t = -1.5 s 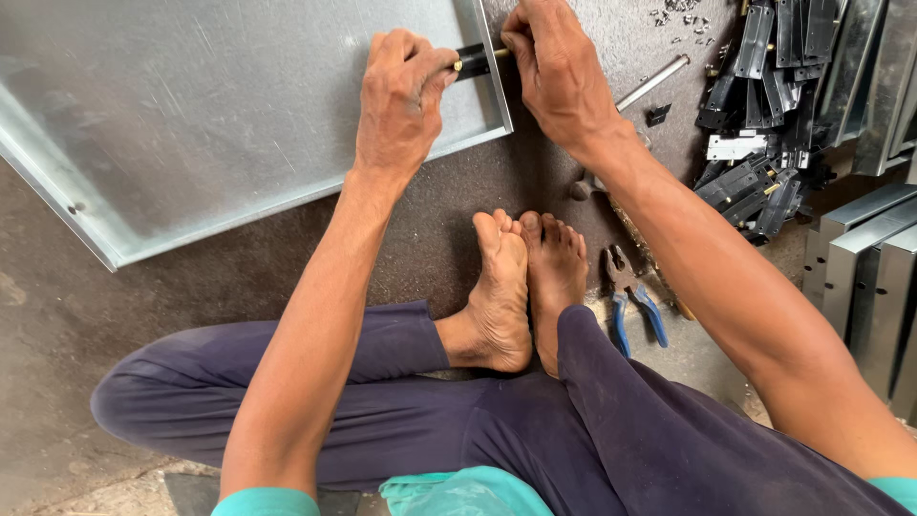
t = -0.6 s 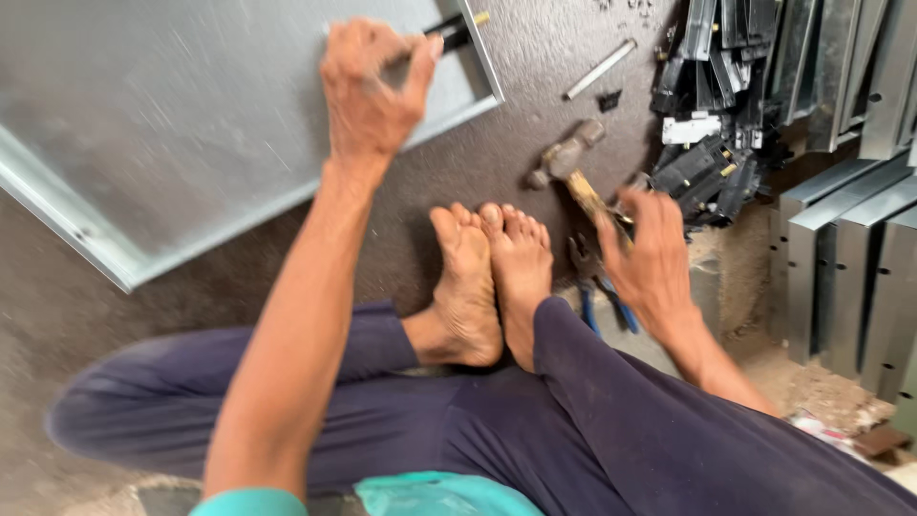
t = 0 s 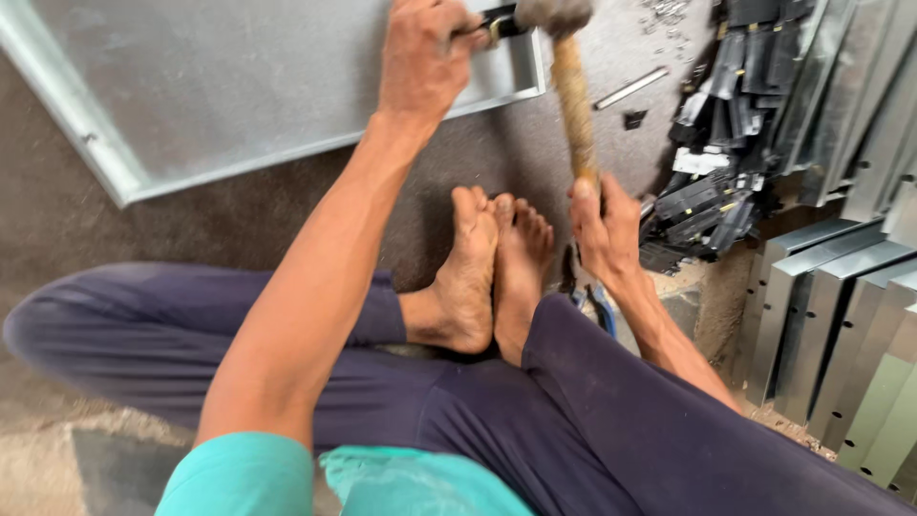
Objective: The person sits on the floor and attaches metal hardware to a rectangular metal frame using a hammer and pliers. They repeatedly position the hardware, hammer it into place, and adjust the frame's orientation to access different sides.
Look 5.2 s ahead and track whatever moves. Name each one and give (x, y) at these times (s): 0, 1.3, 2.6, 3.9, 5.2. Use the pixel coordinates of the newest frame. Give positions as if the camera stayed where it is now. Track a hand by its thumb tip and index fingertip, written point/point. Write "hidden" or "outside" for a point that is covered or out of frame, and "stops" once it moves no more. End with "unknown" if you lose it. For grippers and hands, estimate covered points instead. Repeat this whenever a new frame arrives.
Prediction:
wooden-handled ball-peen hammer: (575, 115) (828, 81) (607, 70) (593, 127) (603, 72)
thin steel punch rod: (630, 87) (649, 74) outside hidden hidden
left hand: (484, 27)/(477, 23) (605, 92)/(619, 75) outside outside outside
right hand: (583, 185)/(579, 198) (738, 191)/(698, 217) (611, 159)/(621, 191) (593, 200)/(591, 222) (614, 147)/(608, 182)

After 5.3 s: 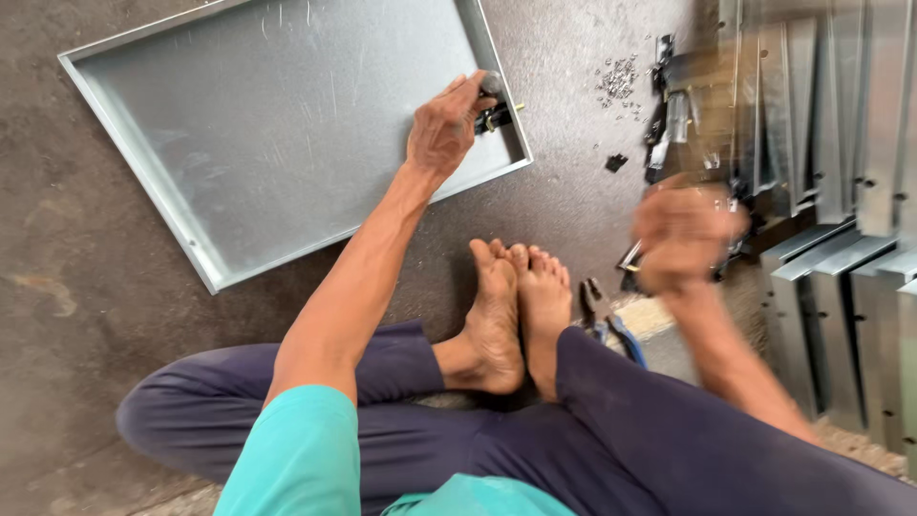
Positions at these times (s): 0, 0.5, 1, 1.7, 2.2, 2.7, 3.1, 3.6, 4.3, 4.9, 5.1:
rectangular sheet metal tray: (298, 122) (298, 122) (311, 101) (276, 176) (321, 179) (333, 178) (326, 176) (324, 167) (322, 161) (309, 146) (307, 142)
wooden-handled ball-peen hammer: (705, 107) (623, 231) (636, 216) (636, 216) (642, 235) (566, 174) (572, 174) (544, 166) (618, 147) (556, 173) (794, 184)
short thick steel cylinder: (490, 86) (521, 144) (654, 210) stops
left hand: (490, 103)/(490, 77) (505, 146)/(504, 126) (502, 126)/(494, 105) (493, 150)/(481, 150) (490, 175)/(480, 163) (489, 179)/(484, 166) (487, 175)/(482, 166) (482, 128)/(474, 127) (483, 108)/(470, 105) (490, 88)/(470, 80) (490, 88)/(469, 79)
right hand: (666, 204)/(648, 222) (647, 277)/(669, 278) (612, 134)/(620, 130) (518, 138)/(522, 124) (643, 259)/(669, 242) (583, 230)/(588, 250) (584, 230)/(585, 259) (568, 219)/(575, 244) (610, 222)/(596, 240) (589, 237)/(594, 252) (670, 222)/(644, 245)

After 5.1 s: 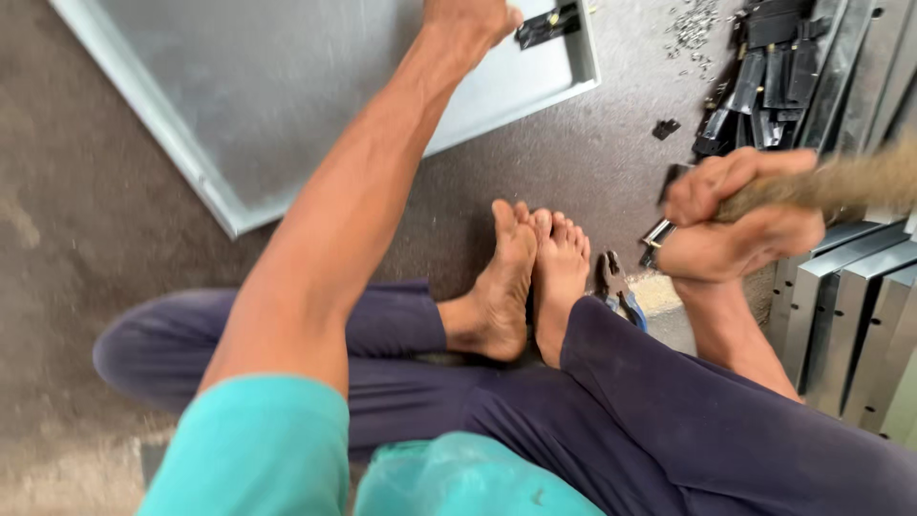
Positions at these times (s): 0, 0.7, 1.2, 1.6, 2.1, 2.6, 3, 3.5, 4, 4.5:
rectangular sheet metal tray: (308, 72) (320, 72) (320, 53) (329, 39) (565, 9) (313, 82) (322, 89) (300, 107) stops
wooden-handled ball-peen hammer: (845, 179) (584, 138) (589, 157) (642, 171) (657, 191) (675, 214) stops
black latch with brass pin: hidden hidden hidden hidden hidden hidden hidden (538, 165) (390, 143) outside
left hand: (519, 33)/(497, 19) (521, 31)/(495, 11) (515, 39)/(489, 9) (541, 30)/outside outside (305, 202)/(307, 205) (469, 193)/(428, 190) (548, 187)/(543, 141) (408, 163)/(386, 133) (462, 13)/outside
right hand: (697, 205)/(664, 227) (613, 197)/(607, 227) (616, 225)/(610, 239) (657, 225)/(673, 222) (586, 135)/(639, 63) (474, 184)/(460, 162) (740, 115)/(774, 94) (607, 145)/(616, 114) (713, 62)/(716, 55) (688, 1)/outside

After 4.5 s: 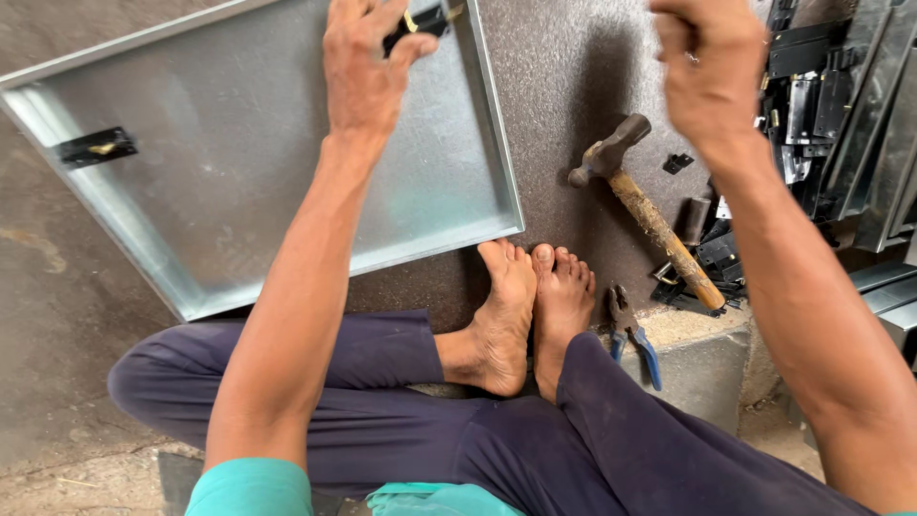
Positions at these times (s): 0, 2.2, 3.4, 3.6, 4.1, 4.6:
wooden-handled ball-peen hammer: (649, 222) (574, 75) (847, 103) (838, 108) (806, 89) (648, 121)
black latch with brass pin: (418, 24) (441, 23) hidden hidden outside outside
thin steel punch rod: hidden hidden hidden hidden (659, 235) (608, 162)
left hand: (431, 42)/(404, 3) (450, 12)/(440, 10) (675, 238)/(684, 233) (673, 228)/(675, 222) (632, 235)/(631, 218) unknown
right hand: (672, 15)/(658, 7) (583, 155)/(584, 169) (827, 155)/(785, 191) (823, 167)/(783, 201) (784, 176)/(754, 211) (661, 194)/(651, 230)

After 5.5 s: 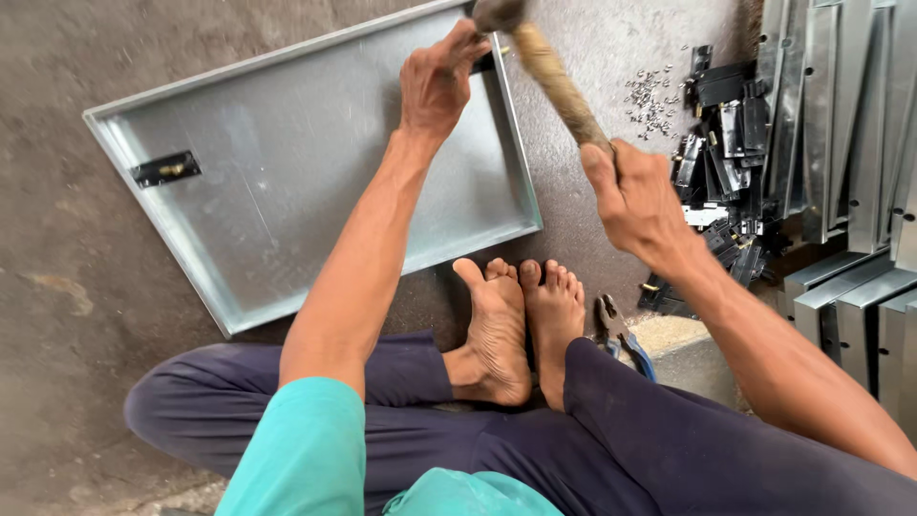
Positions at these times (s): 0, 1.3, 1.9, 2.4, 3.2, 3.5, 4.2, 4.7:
rectangular sheet metal tray: (322, 165) (322, 165) (322, 165) (322, 165) (341, 169) (343, 166) (352, 177) (360, 185)
wooden-handled ball-peen hammer: (556, 86) (653, 143) (853, 86) (868, 99) (662, 251) stops
thin steel punch rod: (470, 40) (677, 221) (677, 221) (677, 221) (677, 221) (677, 221) (677, 221) hidden
short thick steel cylinder: hidden (483, 43) (485, 26) (489, 16) (626, 122) (672, 158) (672, 158) hidden
left hand: (480, 41)/(477, 31) (495, 64)/(497, 43) (477, 35)/(484, 13) (479, 32)/outside (474, 82)/(463, 67) (471, 83)/(465, 60) (442, 257)/(416, 270) (463, 282)/(441, 284)
right hand: (607, 150)/(619, 189) (661, 209)/(653, 237) (744, 131)/(695, 153) (716, 123)/(668, 131) (686, 129)/(697, 117) (663, 106)/(669, 102) (599, 154)/(601, 140) (658, 138)/(667, 136)

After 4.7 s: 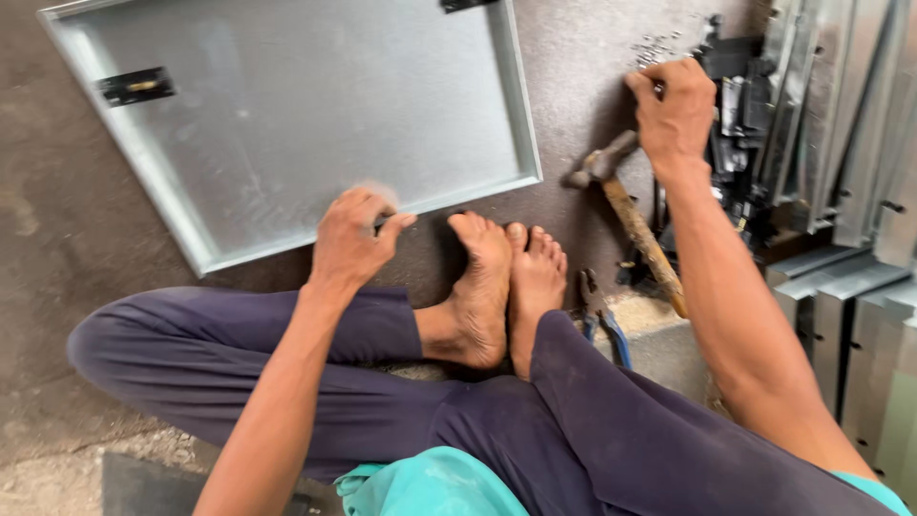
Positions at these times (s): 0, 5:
wooden-handled ball-peen hammer: (635, 226) (488, 15)
right hand: (630, 73)/(640, 71) (513, 106)/(518, 140)

